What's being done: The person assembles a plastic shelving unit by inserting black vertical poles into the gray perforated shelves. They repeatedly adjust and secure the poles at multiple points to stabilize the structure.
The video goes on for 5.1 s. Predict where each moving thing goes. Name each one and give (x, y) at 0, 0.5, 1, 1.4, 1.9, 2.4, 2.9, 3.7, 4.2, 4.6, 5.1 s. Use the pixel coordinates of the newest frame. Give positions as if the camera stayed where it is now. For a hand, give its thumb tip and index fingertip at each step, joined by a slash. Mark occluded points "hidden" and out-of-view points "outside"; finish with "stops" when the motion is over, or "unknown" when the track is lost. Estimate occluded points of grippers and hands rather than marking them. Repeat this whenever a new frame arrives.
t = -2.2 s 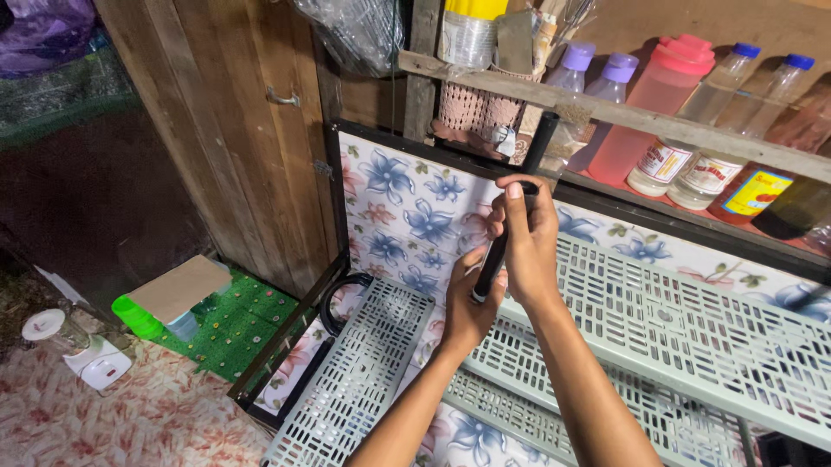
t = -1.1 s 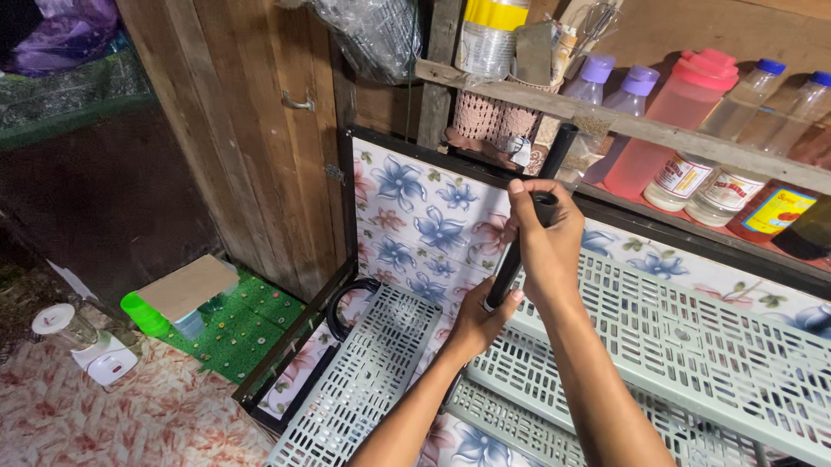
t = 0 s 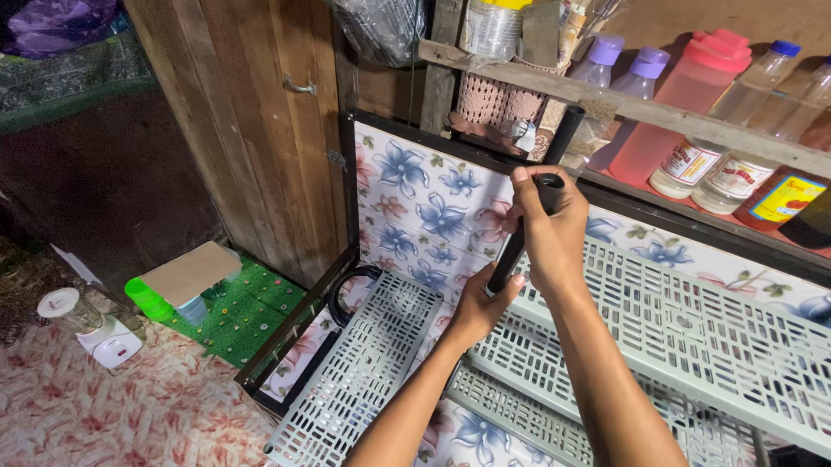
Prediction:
left hand: (522, 279)/(512, 289) (524, 283)/(513, 290) (525, 285)/(519, 287) (527, 279)/(525, 267) (519, 276)/(525, 273) (524, 269)/(521, 276) (519, 279)/(518, 278) (523, 276)/(521, 276) (522, 273)/(521, 280) (520, 274)/(520, 271) (523, 274)/(519, 279)
right hand: (518, 173)/(517, 184) (525, 165)/(516, 191) (522, 168)/(521, 211) (520, 166)/(511, 183) (524, 159)/(519, 198) (519, 173)/(515, 194) (514, 171)/(510, 212) (514, 177)/(504, 209) (511, 176)/(506, 219) (512, 185)/(514, 190) (517, 173)/(508, 200)

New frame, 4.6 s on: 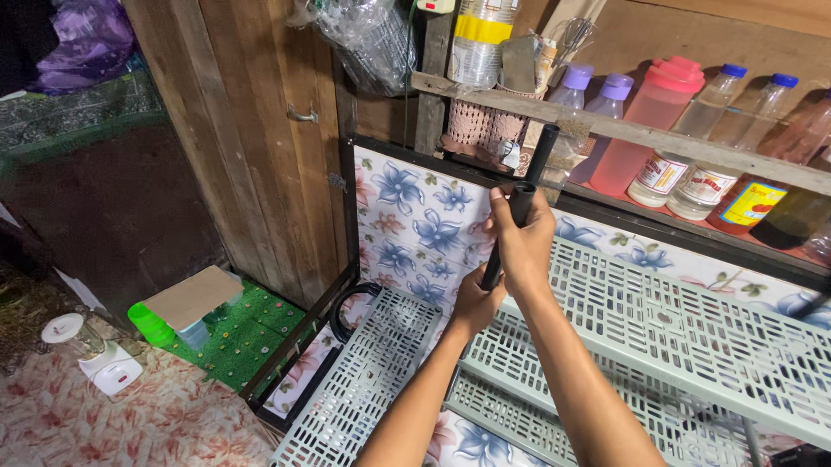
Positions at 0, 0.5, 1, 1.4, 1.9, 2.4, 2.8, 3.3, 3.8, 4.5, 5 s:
right hand: (494, 193)/(497, 198) (498, 182)/(492, 206) (492, 188)/(491, 197) (486, 223)/(485, 224) (481, 218)/(478, 235) (495, 208)/(493, 229) (492, 202)/(483, 227) (505, 205)/(502, 217) (522, 193)/(495, 229) (501, 198)/(499, 204) (496, 188)/(492, 223)

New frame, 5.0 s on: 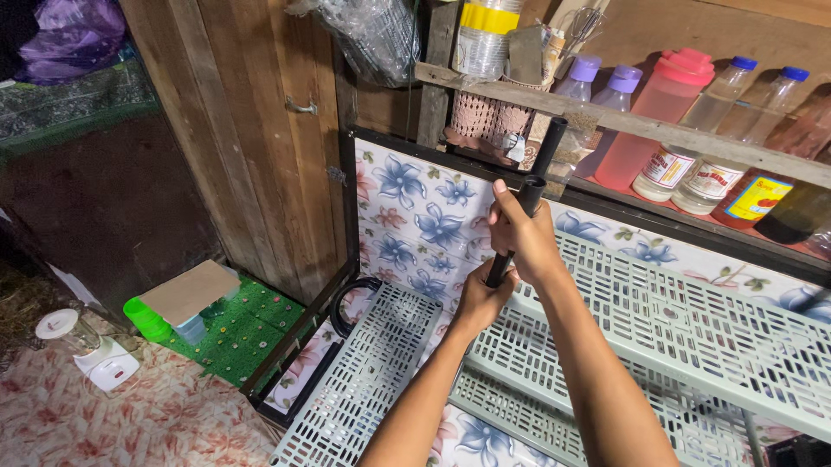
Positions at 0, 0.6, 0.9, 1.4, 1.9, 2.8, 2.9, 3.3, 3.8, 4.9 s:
right hand: (502, 183)/(497, 220) (504, 194)/(502, 210) (504, 185)/(500, 224) (505, 202)/(506, 207) (499, 191)/(490, 224) (497, 198)/(495, 234) (496, 202)/(487, 231) (499, 208)/(500, 223) (499, 197)/(497, 229) (508, 216)/(525, 219)

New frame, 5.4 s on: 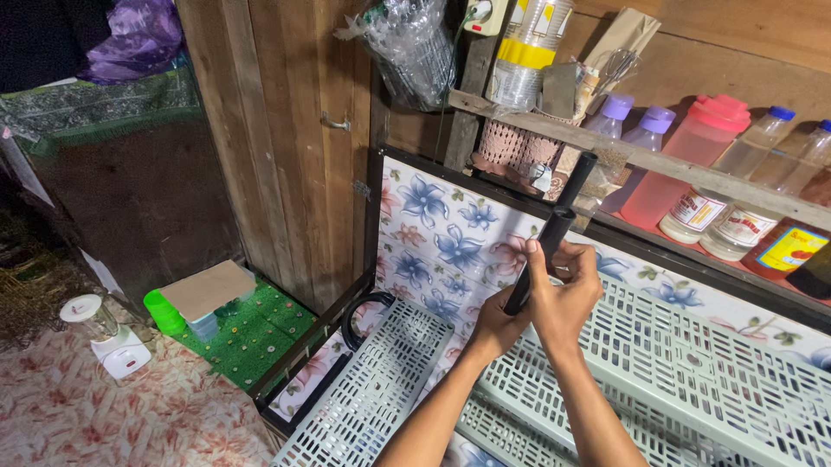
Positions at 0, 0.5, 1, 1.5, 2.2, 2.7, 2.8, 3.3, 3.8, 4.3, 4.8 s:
black tube pole: (538, 261) (536, 261) (538, 263) (536, 263) (531, 260) (537, 260) (538, 260) (429, 269) (324, 362) (320, 386) (320, 381)
left hand: (538, 302)/(536, 297) (537, 304)/(534, 300) (538, 304)/(533, 304) (540, 307)/(537, 301) (538, 307)/(533, 311) (528, 322)/(521, 301) (527, 321)/(523, 301) (406, 320)/(402, 306) (305, 401)/(287, 388) (307, 410)/(291, 402) (281, 390)/(283, 372)
right hand: (533, 244)/(554, 252) (534, 244)/(555, 251) (535, 245)/(553, 251) (539, 248)/(548, 245) (534, 247)/(572, 197) (548, 249)/(580, 196) (548, 247)/(589, 197) (434, 257)/(454, 229) (348, 343)/(348, 317) (334, 367)/(338, 344) (338, 372)/(341, 347)

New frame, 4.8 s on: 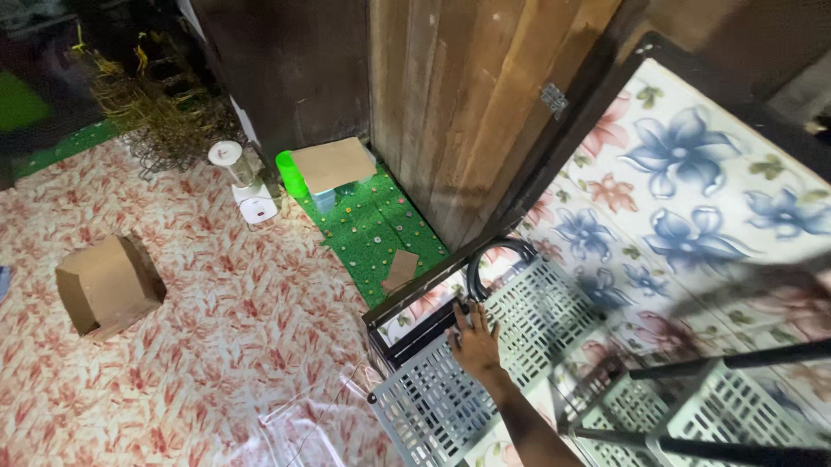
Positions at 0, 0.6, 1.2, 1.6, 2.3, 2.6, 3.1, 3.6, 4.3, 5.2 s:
black tube pole: (426, 332) (433, 350) stops
black tube pole: (779, 354) (779, 354) (779, 354) outside outside outside outside outside outside outside
left hand: (417, 414)/(421, 383) outside outside outside outside outside outside outside outside outside
right hand: (448, 332)/(458, 304) outside/(597, 419) outside outside outside outside outside outside outside outside

